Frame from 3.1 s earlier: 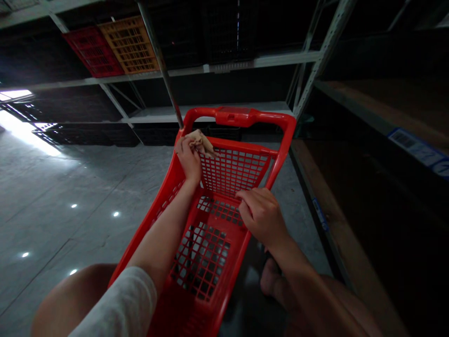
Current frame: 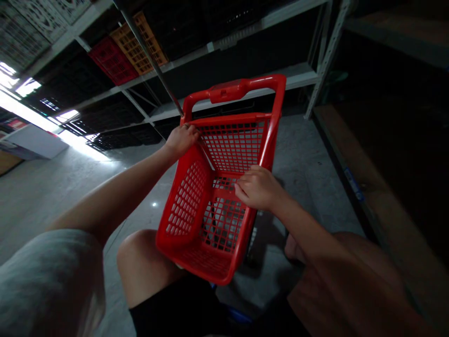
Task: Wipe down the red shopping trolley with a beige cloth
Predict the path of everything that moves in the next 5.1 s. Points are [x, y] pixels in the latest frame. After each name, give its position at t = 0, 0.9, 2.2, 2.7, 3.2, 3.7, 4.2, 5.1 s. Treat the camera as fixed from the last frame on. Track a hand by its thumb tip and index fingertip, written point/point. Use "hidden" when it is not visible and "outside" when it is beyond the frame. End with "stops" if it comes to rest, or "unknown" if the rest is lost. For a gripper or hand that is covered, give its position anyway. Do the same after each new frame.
red shopping trolley: [221, 183] [220, 180] [223, 179] [225, 180] [226, 177] stops
beige cloth: hidden [194, 156] hidden hidden [214, 234] [252, 257] [220, 229] [249, 211]
right hand: [235, 184]/[240, 192] [235, 183]/[242, 191] [238, 186]/[247, 196] [244, 187]/[254, 199] [246, 186]/[257, 197] [235, 200]/[247, 205] [226, 199]/[230, 203] [246, 179]/[251, 187]

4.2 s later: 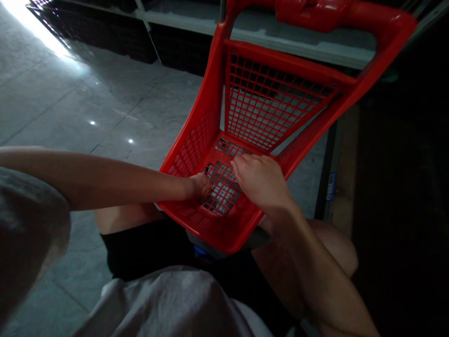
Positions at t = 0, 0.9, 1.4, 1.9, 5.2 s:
red shopping trolley: [249, 140] [249, 138] [250, 141] [255, 152] [243, 142]
beige cloth: [209, 187] [242, 181] [230, 166] [258, 196] [218, 215]
left hand: [204, 193]/[206, 196] [237, 183]/[237, 175] [225, 181]/[230, 173] [249, 203]/[261, 197] [213, 222]/[216, 221]
right hand: [237, 164]/[237, 169] [270, 151]/[267, 161] [273, 146]/[279, 157] [280, 157]/[285, 166] [249, 166]/[248, 180]

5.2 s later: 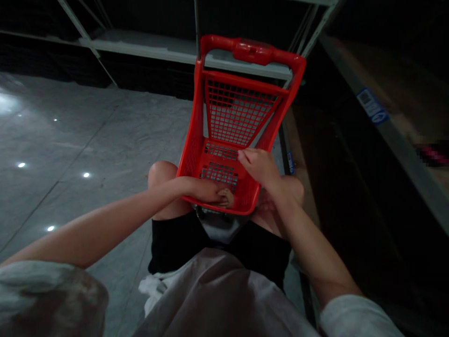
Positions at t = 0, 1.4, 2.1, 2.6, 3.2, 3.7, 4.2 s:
red shopping trolley: [230, 136] [237, 136] [235, 135] [240, 129] [244, 123] [248, 122] [246, 127]
beige cloth: [225, 198] [214, 196] [203, 196] [239, 186] [247, 180] [247, 191] [233, 195]
left hand: [224, 203]/[225, 203] [220, 194]/[213, 177] [201, 191]/[202, 194] [209, 178]/[208, 178] [214, 173]/[212, 170] [218, 172]/[212, 169] [222, 175]/[213, 172]
right hand: [240, 151]/[240, 163] [225, 174]/[220, 167] [211, 205]/[213, 189] [244, 194]/[239, 179] [249, 187]/[247, 175] [250, 189]/[253, 185] [237, 196]/[237, 193]

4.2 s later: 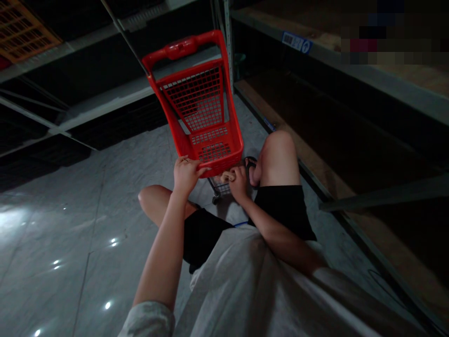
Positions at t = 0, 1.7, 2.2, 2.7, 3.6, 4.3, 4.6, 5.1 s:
red shopping trolley: [202, 117] [182, 124] [177, 131] [168, 137] [169, 136] [171, 133] [171, 136] [172, 137]
beige cloth: [227, 177] [229, 176] [237, 173] [238, 167] [237, 168] [240, 146] [233, 166] [224, 168]
left hand: [208, 165]/[200, 168] [214, 156]/[209, 162] [229, 150]/[225, 155] [233, 149]/[230, 153] [234, 144]/[232, 144] [195, 145]/[183, 151] [201, 147]/[187, 151] [204, 147]/[190, 152]
right hand: [232, 176]/[229, 174] [232, 168]/[233, 163] [237, 168]/[239, 164] [239, 165]/[240, 162] [238, 166]/[238, 162] [238, 154]/[236, 148] [235, 167]/[231, 164] [227, 169]/[223, 167]

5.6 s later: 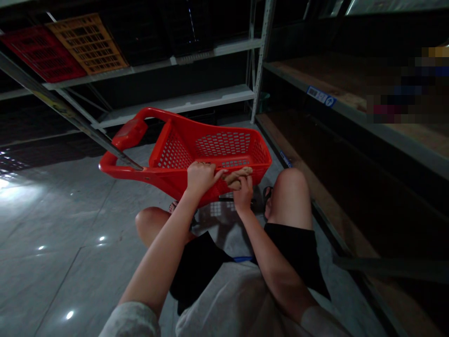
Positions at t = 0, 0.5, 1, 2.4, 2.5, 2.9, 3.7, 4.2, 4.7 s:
red shopping trolley: [199, 156] [197, 160] [197, 162] [192, 164] [196, 161] [197, 163] [205, 158] stops
beige cloth: [237, 177] [234, 178] [234, 183] [226, 174] [205, 184] [239, 168] [225, 177] [218, 199] [249, 170]
left hand: [225, 170]/[211, 172] [230, 171]/[217, 174] [206, 174]/[205, 174] [191, 168]/[185, 179] [194, 167]/[187, 176] [196, 168]/[189, 178] [208, 162]/[201, 172] [213, 163]/[205, 173] [213, 163]/[206, 174]
right hand: [236, 186]/[233, 181] [237, 183]/[234, 176] [239, 183]/[237, 178] [223, 177]/[223, 174] [202, 186]/[201, 182] [239, 172]/[238, 169] [226, 183]/[228, 179] [218, 204]/[218, 199] [246, 178]/[248, 172]

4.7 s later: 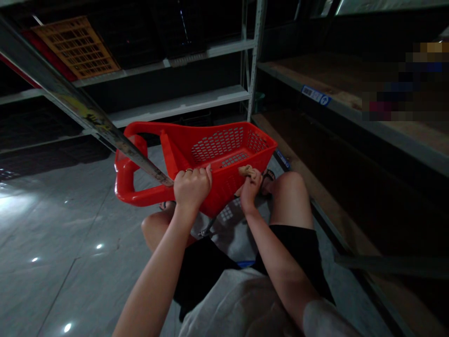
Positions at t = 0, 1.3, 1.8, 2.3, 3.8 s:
red shopping trolley: [203, 163] [203, 162] [201, 158] [199, 160] [200, 151]
beige cloth: [248, 172] [229, 196] hidden hidden [219, 194]
left hand: [210, 168]/[203, 179] [210, 165]/[205, 175] [209, 163]/[203, 172] [190, 165]/[192, 160] [176, 157]/[176, 173]
right hand: [245, 181]/[246, 174] [230, 194]/[230, 192] unknown

